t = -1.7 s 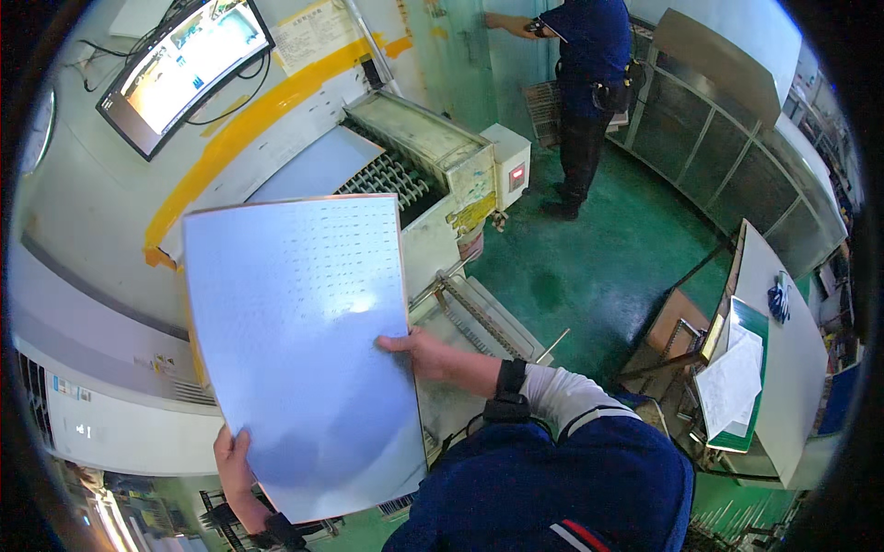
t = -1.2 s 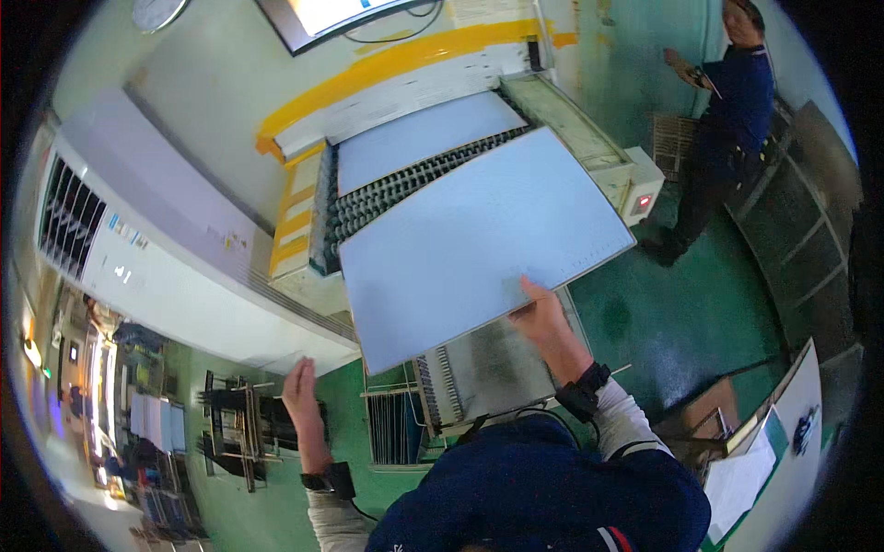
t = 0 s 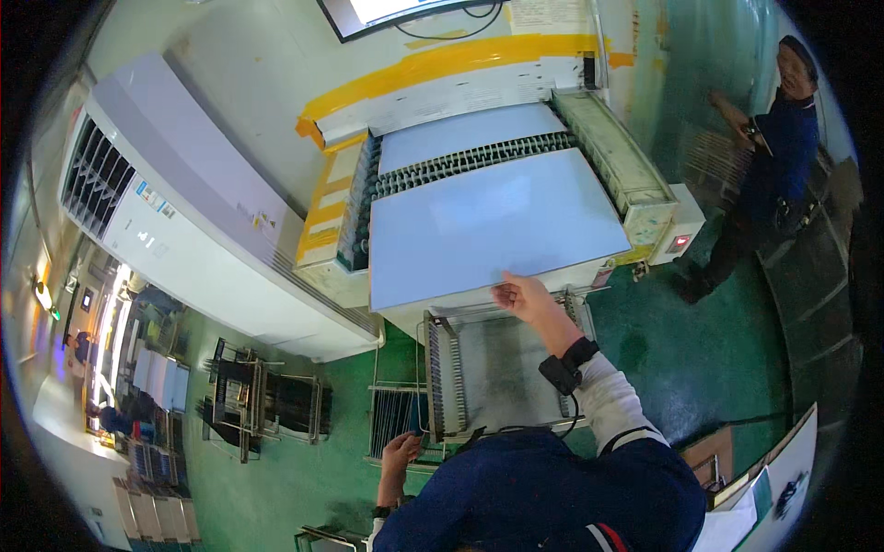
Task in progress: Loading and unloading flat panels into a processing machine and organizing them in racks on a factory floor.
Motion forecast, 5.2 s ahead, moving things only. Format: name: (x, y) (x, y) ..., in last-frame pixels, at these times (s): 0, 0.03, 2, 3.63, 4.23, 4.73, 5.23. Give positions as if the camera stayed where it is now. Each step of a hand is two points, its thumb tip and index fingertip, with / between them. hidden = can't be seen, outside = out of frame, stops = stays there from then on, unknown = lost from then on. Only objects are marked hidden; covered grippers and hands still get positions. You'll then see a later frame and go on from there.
light blue flat panel: (490, 228) (492, 226) (499, 164) stops
empty slotted metal rack: (504, 373) (504, 373) (526, 358) (519, 371) (510, 366) (502, 363) (494, 378)
left hand: (411, 438)/(412, 434) (411, 438)/(412, 434) (449, 417)/(441, 412) (437, 408)/(420, 391) (449, 423)/(430, 414) (447, 426)/(424, 416) (452, 417)/(432, 408)
right hand: (505, 273)/(500, 281) (505, 271)/(500, 279) (563, 416)/(568, 426) (550, 451)/(555, 452) (546, 326)/(552, 324) (532, 310)/(537, 312) (542, 313)/(542, 310)

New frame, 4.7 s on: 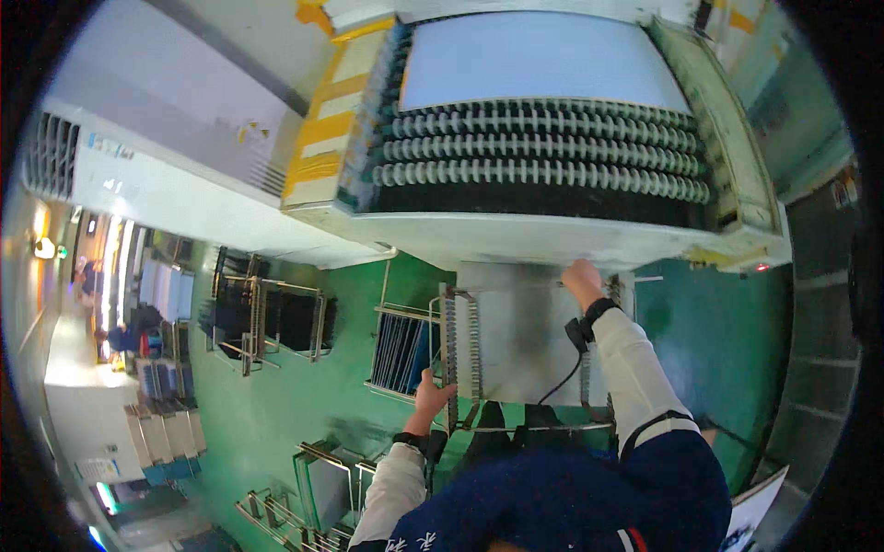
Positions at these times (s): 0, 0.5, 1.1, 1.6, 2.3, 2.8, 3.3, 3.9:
empty slotted metal rack: (532, 348) (518, 359) (517, 357) (461, 417) (370, 513) (356, 540) outside outside
left hand: (454, 387)/(429, 370) (461, 380)/(440, 364) (457, 373)/(445, 366) (431, 437)/(424, 434) (376, 536)/(386, 533) outside outside outside
right hand: (570, 271)/(574, 272) (579, 272)/(579, 269) (631, 336)/(631, 313) (545, 368)/(554, 348) (370, 419)/(388, 415) (339, 441)/(354, 432) (297, 504)/(306, 500) outside

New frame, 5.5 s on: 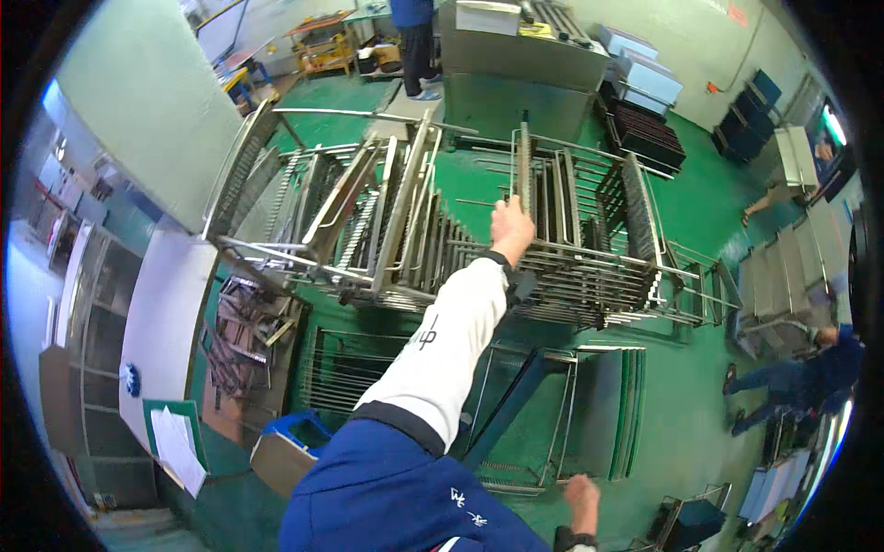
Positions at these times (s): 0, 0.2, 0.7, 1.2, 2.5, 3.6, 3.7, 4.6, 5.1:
empty slotted metal rack: (584, 207) (589, 211) (585, 225) stops
left hand: (529, 215)/(518, 202) (537, 243)/(527, 232) (453, 422)/(450, 417) (387, 455)/(383, 455) (411, 467)/(412, 463) outside outside outside outside
right hand: (587, 477)/(580, 479) (543, 512)/(537, 514) (519, 549)/(517, 549) outside outside outside outside outside outside

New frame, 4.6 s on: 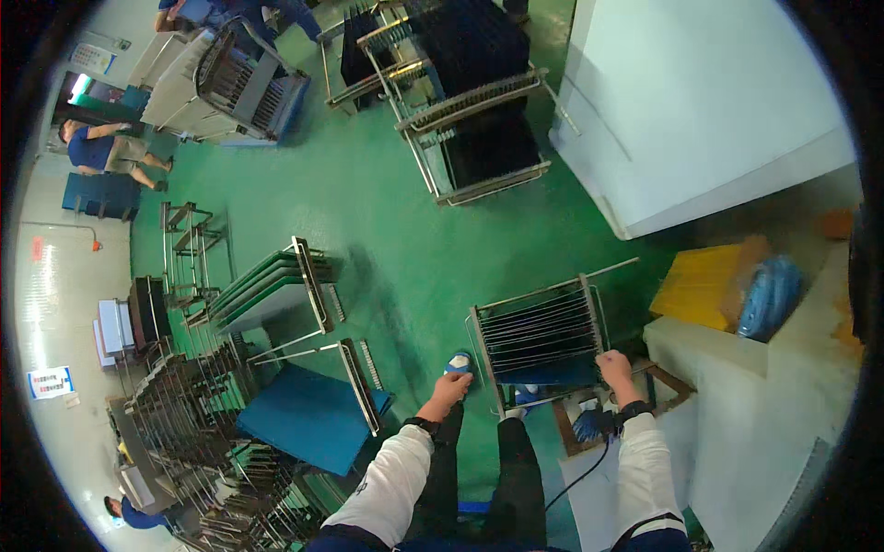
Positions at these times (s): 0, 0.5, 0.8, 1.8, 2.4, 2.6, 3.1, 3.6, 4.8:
metal rack with blue panels: (539, 338) (536, 343) (535, 344) (481, 373) (538, 472) (576, 513) (651, 530) (645, 525) (676, 453)
left hand: (468, 375)/(469, 379) (489, 357)/(480, 356) (489, 354)/(477, 353) (403, 350)/(397, 350) (488, 400)/(481, 384) (570, 467)/(562, 454) (660, 519)/(647, 508) (575, 462)/(573, 455) (441, 131)/(423, 117)
right hand: (597, 357)/(602, 359) (597, 337)/(614, 335) (594, 333)/(609, 333) (581, 382)/(582, 401) (606, 527)/(589, 533) (613, 551)/outside outside outside (533, 205)/(532, 212)

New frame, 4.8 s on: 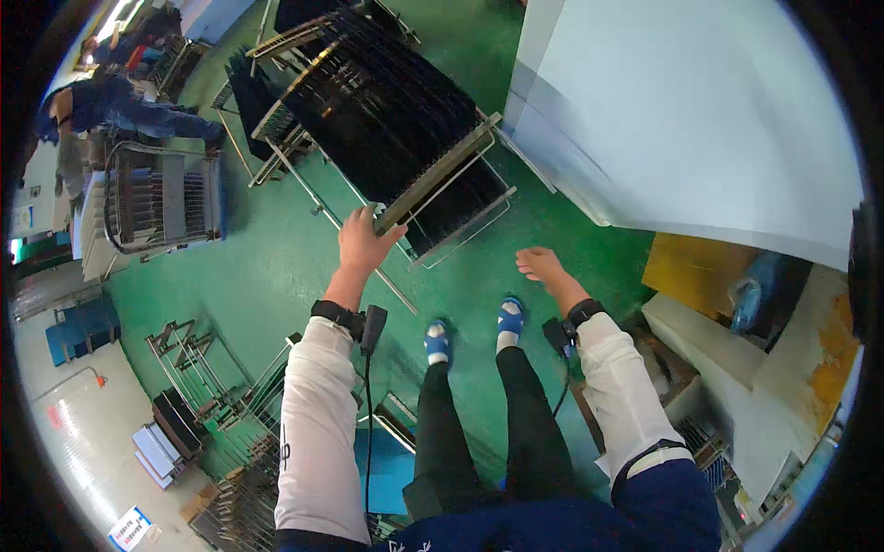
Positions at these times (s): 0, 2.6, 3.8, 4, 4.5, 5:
two-tier stack of racks with dark blue panels: (387, 138) (429, 268) (405, 306) (407, 314) (413, 317) (419, 321)
left hand: (402, 230)/(373, 212) (464, 403)/(467, 389) unknown
right hand: (519, 253)/(518, 256) (539, 284)/(542, 276) (521, 341)/(521, 330) (524, 360)/(522, 351) (537, 333)/(534, 328) (520, 300)/(516, 300)

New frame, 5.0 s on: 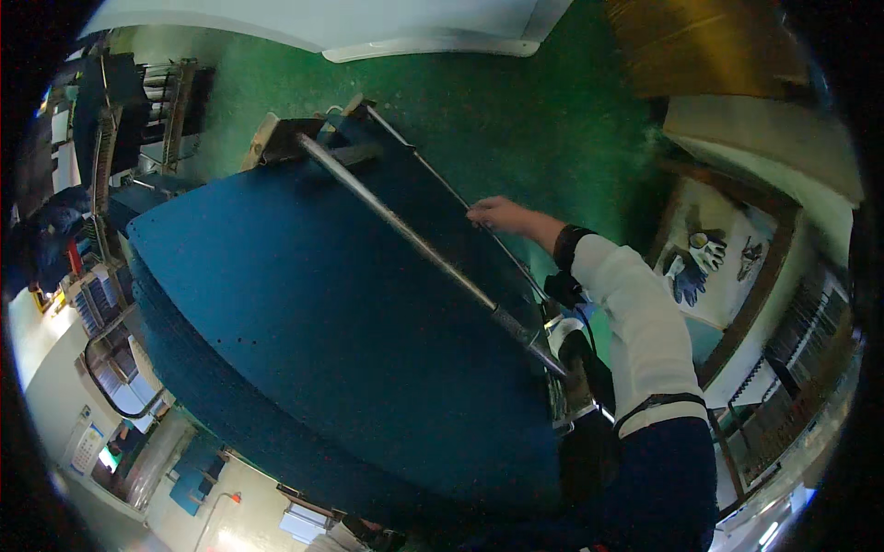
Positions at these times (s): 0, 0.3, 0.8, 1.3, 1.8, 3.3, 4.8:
two-tier stack of racks with dark blue panels: (359, 317) (350, 310) (422, 297) (522, 287) (544, 288) (587, 287) (587, 287)
right hand: (469, 213)/(471, 215) (466, 216)/(471, 220) (554, 251)/(552, 250) (597, 241)/(592, 239) (658, 273)/(656, 269) (637, 425)/(703, 392) (327, 411)/(342, 402)

